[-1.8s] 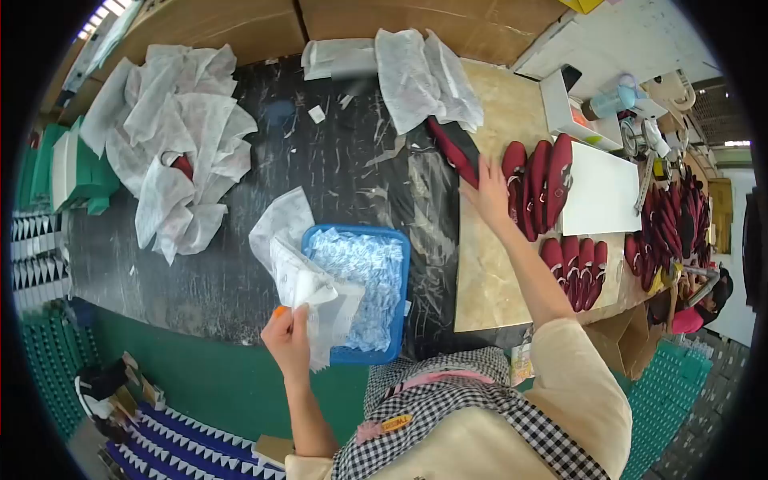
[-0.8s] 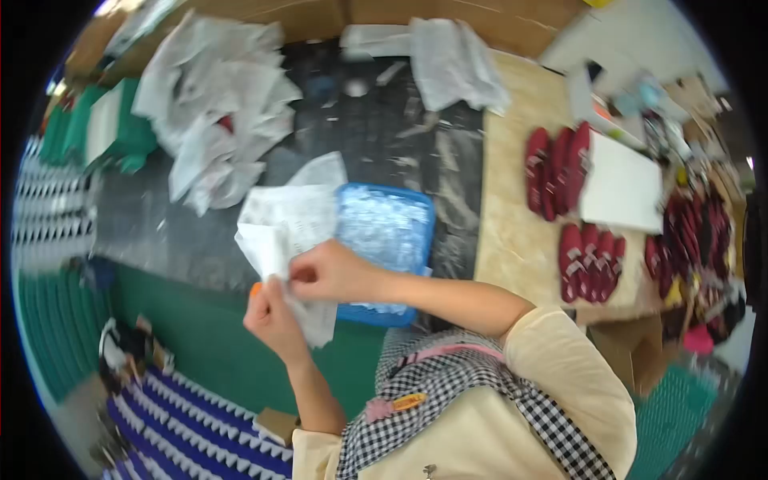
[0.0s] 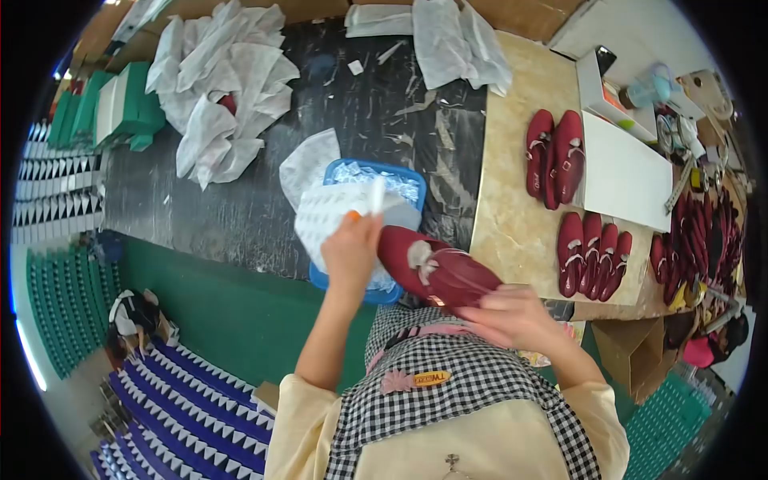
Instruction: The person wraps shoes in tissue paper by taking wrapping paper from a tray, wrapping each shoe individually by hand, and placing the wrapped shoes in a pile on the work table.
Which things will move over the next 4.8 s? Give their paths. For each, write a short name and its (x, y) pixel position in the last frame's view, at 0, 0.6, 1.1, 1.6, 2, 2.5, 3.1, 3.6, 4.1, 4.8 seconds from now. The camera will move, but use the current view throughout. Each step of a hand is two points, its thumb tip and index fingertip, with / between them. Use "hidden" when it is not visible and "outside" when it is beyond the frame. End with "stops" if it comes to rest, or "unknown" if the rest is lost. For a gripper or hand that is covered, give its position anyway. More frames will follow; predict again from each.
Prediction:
burgundy shoe: (569, 155) (569, 155) (551, 151) hidden hidden hidden hidden hidden hidden hidden
burgundy shoe: (550, 174) (550, 174) (550, 174) (550, 174) (550, 174) (556, 160) (264, 253) hidden hidden hidden
bunch of white tissue wrappers: (348, 216) (270, 221) (356, 217) (312, 233) (258, 240) (360, 208) (197, 261) (183, 260) (324, 221) (230, 258)
left hand: (379, 223)/(370, 230) (274, 239)/(277, 260) (350, 218)/(345, 227) (348, 290)/(339, 301) (269, 247)/(270, 273) (358, 221)/(351, 233) (210, 284)/(215, 304) (176, 271)/(185, 282) (315, 221)/(306, 241) (244, 280)/(248, 291)
right hand: (471, 318)/(472, 311) (317, 244)/(314, 239) (551, 185)/(550, 182) (308, 246)/(305, 216) (325, 228)/(325, 226) (546, 195)/(553, 179) (282, 273)/(268, 256) (161, 220)/(146, 189) (536, 170)/(546, 168) (245, 204)/(246, 168)

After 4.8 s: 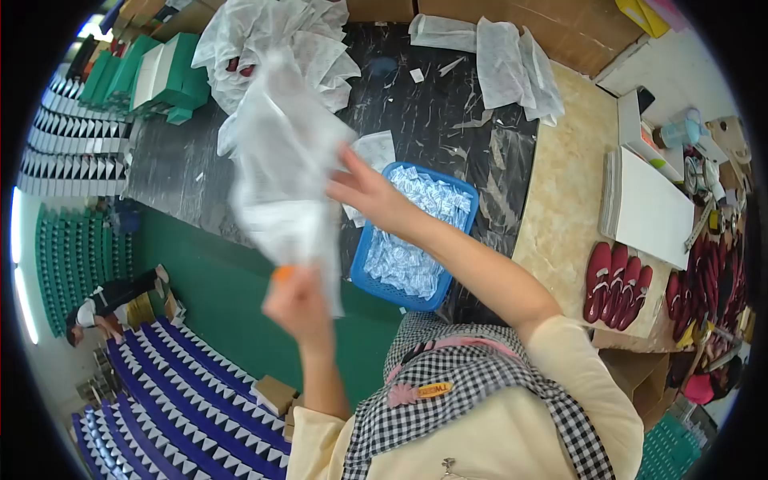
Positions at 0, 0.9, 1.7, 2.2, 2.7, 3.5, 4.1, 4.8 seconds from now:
burgundy shoe: (626, 290) (626, 290) (626, 290) (626, 290) (579, 302) hidden hidden hidden
burgundy shoe: (613, 283) (613, 283) (613, 283) (613, 283) (613, 283) (613, 283) (576, 268) hidden
bunch of white tissue wrappers: (298, 240) (568, 306) (511, 314) (394, 276) (470, 272) (253, 256) (400, 249) (169, 35)
left hand: (310, 265)/(313, 277) (564, 309)/(551, 322) (486, 344)/(475, 353) (395, 257)/(383, 278) (482, 274)/(475, 276) (275, 262)/(284, 277) (398, 230)/(395, 227) (319, 189)/(313, 164)
right hand: (334, 184)/(333, 149) (620, 324)/(626, 316) (494, 303)/(483, 286) (516, 274)/(510, 271) (590, 334)/(589, 327) (306, 273)/(304, 268) (578, 306)/(582, 294) (293, 202)/(284, 185)

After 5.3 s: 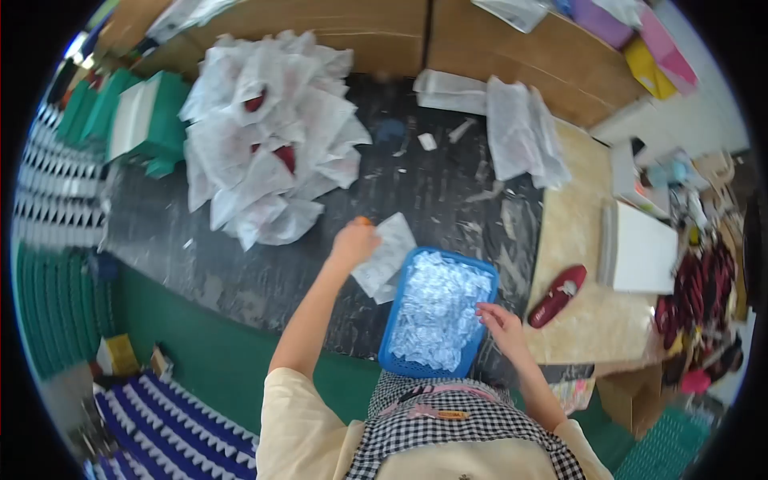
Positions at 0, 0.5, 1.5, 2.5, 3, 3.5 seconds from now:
burgundy shoe: (557, 295) (557, 295) (526, 399) hidden hidden hidden
single white tissue wrapper: (385, 256) (418, 361) (513, 379) hidden hidden hidden
left hand: (374, 240)/(369, 237) (418, 333)/(419, 328) (527, 391)/(526, 382) unknown
right hand: (488, 319)/(482, 310) (437, 350)/(444, 359) (569, 420)/(564, 408) (407, 454)/(395, 438) (627, 385)/(623, 376) (703, 192)/(706, 183)

